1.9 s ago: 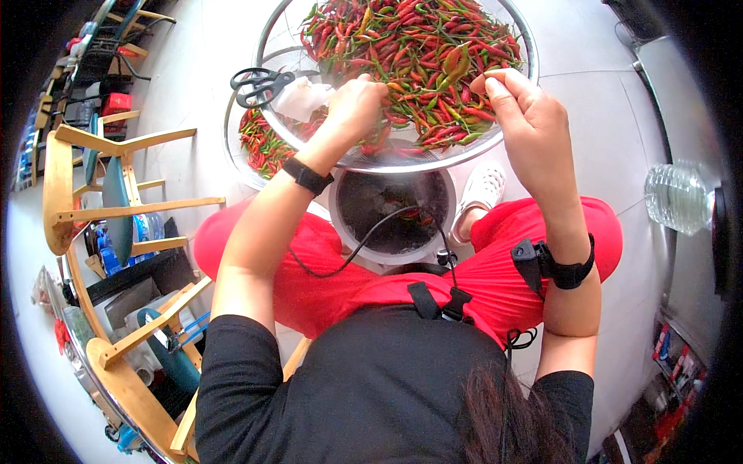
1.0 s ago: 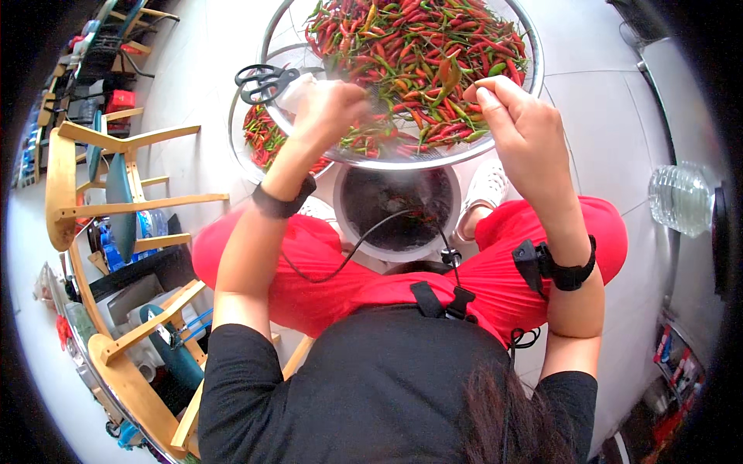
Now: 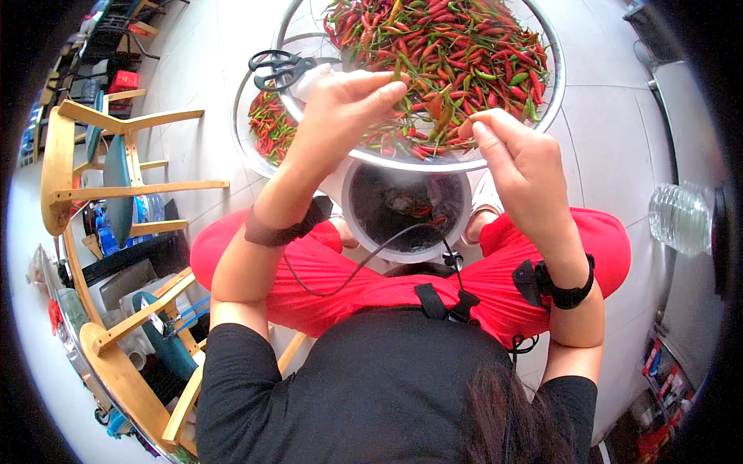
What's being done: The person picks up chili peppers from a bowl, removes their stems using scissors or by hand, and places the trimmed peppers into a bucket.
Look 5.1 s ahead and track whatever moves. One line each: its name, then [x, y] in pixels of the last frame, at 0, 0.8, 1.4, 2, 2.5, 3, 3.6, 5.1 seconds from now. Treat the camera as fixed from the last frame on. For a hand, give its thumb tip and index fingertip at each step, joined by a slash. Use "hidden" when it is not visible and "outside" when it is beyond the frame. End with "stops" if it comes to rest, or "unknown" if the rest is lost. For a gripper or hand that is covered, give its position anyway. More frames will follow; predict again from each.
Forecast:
thin wire strung with chili peppers: [440, 111] [440, 120] [428, 121] [535, 52] [531, 59] [533, 65] [525, 61] [447, 90]
small green chili pepper: [397, 72] [407, 80] [361, 63] hidden hidden hidden hidden hidden
left hand: [401, 93]/[406, 85] [412, 100]/[404, 80] [352, 79]/[342, 69] [393, 86]/[394, 81] [405, 85]/[402, 82] [389, 194]/[388, 187] [407, 78]/[401, 76] [426, 166]/[417, 163]
right hand: [480, 129]/[472, 131] [474, 136]/[470, 142] [470, 139]/[461, 141] [580, 88]/[553, 84] [575, 95]/[548, 90] [575, 101]/[547, 95] [565, 93]/[539, 87] [499, 110]/[466, 112]

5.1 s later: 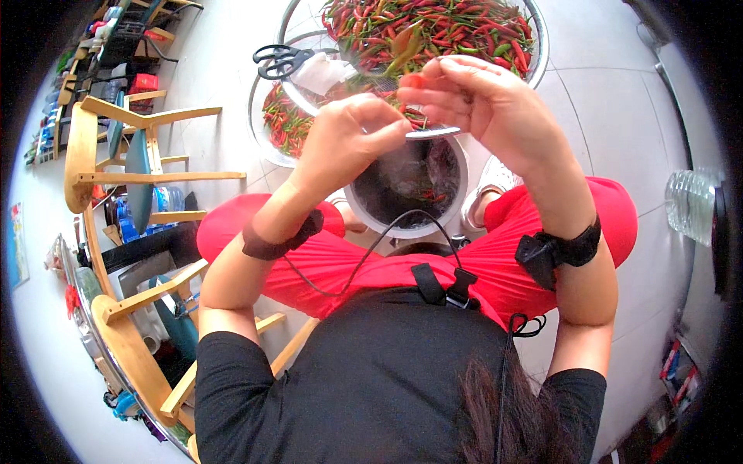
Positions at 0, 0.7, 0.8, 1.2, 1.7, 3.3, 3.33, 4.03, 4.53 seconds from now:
thin wire strung with chili peppers: [403, 50] [454, 9] [465, 8] [463, 5] [433, 49] [415, 78] [415, 78] [419, 65] [414, 73]
orange-red chili pepper: hidden hidden hidden hidden [379, 46] [368, 48] [368, 48] [369, 46] [400, 63]
left hand: [403, 127]/[397, 127] [381, 97]/[383, 94] [393, 86]/[398, 83] [413, 89]/[415, 85] [372, 65]/[377, 51] [374, 68]/[370, 54] [374, 67]/[371, 53] [371, 66]/[367, 52] [394, 81]/[393, 67]
right hand: [455, 61]/[426, 68] [494, 33]/[466, 29] [505, 31]/[475, 26] [503, 29]/[474, 25] [466, 65]/[464, 69] [449, 85]/[444, 93] [449, 84]/[444, 92] [449, 94]/[444, 83] [445, 86]/[441, 92]

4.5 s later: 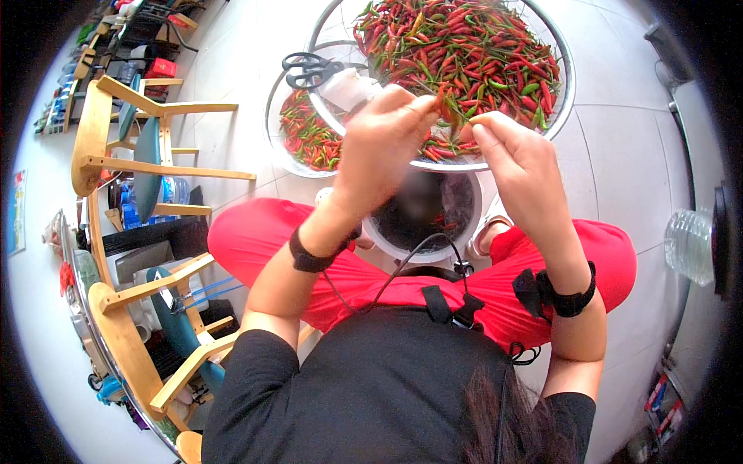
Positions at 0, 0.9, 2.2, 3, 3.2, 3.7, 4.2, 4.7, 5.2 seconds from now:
thin wire strung with chili peppers: [453, 111] [469, 89] [478, 91] [482, 88] [478, 88] [475, 84] [477, 82] [487, 77] [491, 72]
orange-red chili pepper: [439, 99] [450, 86] [455, 89] [460, 84] [454, 83] [453, 80] [456, 78] [466, 71] [470, 67]
left hand: [431, 116]/[432, 102] [398, 110]/[395, 108] [403, 122]/[406, 117] [401, 89]/[391, 83] [392, 92]/[387, 93] [404, 114]/[391, 112] [395, 119]/[388, 130] [399, 142]/[396, 128] [408, 147]/[411, 143]
right hand: [482, 130]/[474, 134] [500, 113]/[493, 117] [508, 113]/[501, 114] [512, 115]/[504, 115] [508, 111]/[497, 112] [501, 109]/[487, 115] [507, 110]/[490, 115] [518, 104]/[498, 107] [522, 104]/[501, 108]

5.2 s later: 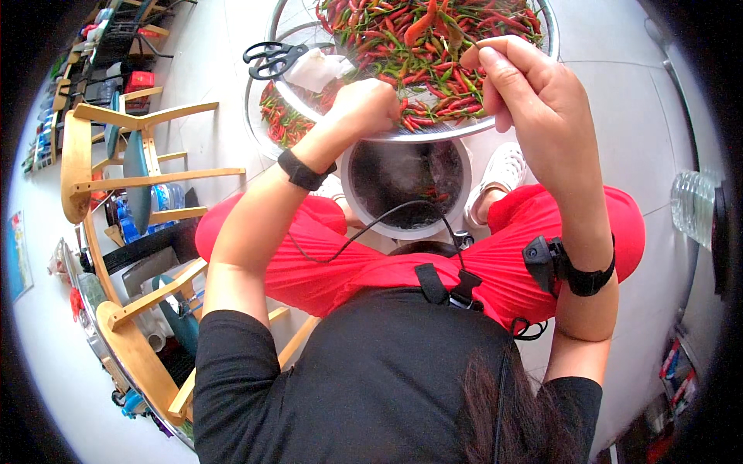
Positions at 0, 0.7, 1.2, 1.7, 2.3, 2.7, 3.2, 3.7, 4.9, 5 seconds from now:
thin wire strung with chili peppers: [447, 26] [444, 27] [444, 30] [444, 37] [417, 71] [409, 56] [434, 54] [452, 38] [467, 15] [464, 18]
orange-red chili pepper: [421, 23] [418, 25] [417, 27] [414, 33] [393, 66] [403, 28] [415, 43] [426, 25] outside [442, 0]
red chili pepper: hidden hidden hidden hidden [360, 39] [375, 45] [427, 80] [443, 73] [402, 79] [414, 79]
left hand: [385, 121]/[387, 116] [382, 101]/[383, 95] [376, 105]/[367, 98] [370, 63]/[372, 55] [347, 48]/[370, 40] [368, 57]/[377, 45] [433, 88]/[433, 74] [376, 163]/[376, 137] [393, 98]/[396, 74] [401, 105]/[403, 80]
right hand: [488, 55]/[466, 64] [484, 54]/[463, 62] [486, 56]/[464, 63] [480, 63]/[468, 70] [461, 87]/[453, 93] [464, 66]/[437, 71] [450, 75]/[432, 83] [466, 65]/[447, 72] [490, 56]/[465, 59] [492, 55]/[464, 56]

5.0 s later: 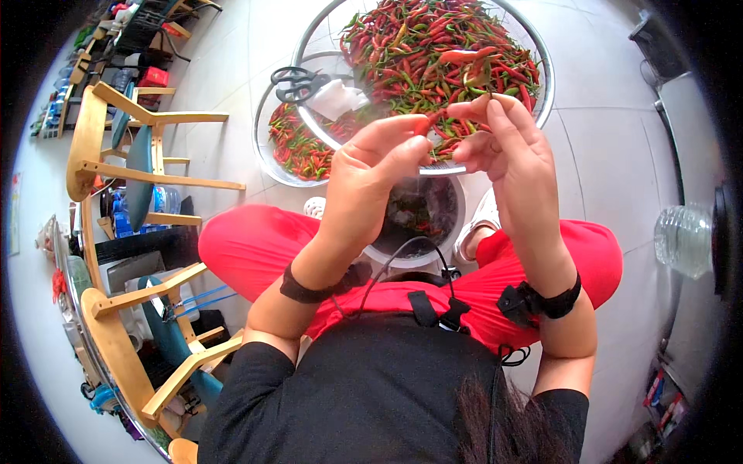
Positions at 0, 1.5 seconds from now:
thin wire strung with chili peppers: [478, 73] [417, 125]
red chili pepper: [431, 119] [359, 99]
left hand: [418, 141]/[420, 120] [344, 116]/[350, 99]
right hand: [497, 106]/[474, 105] [438, 157]/[430, 162]

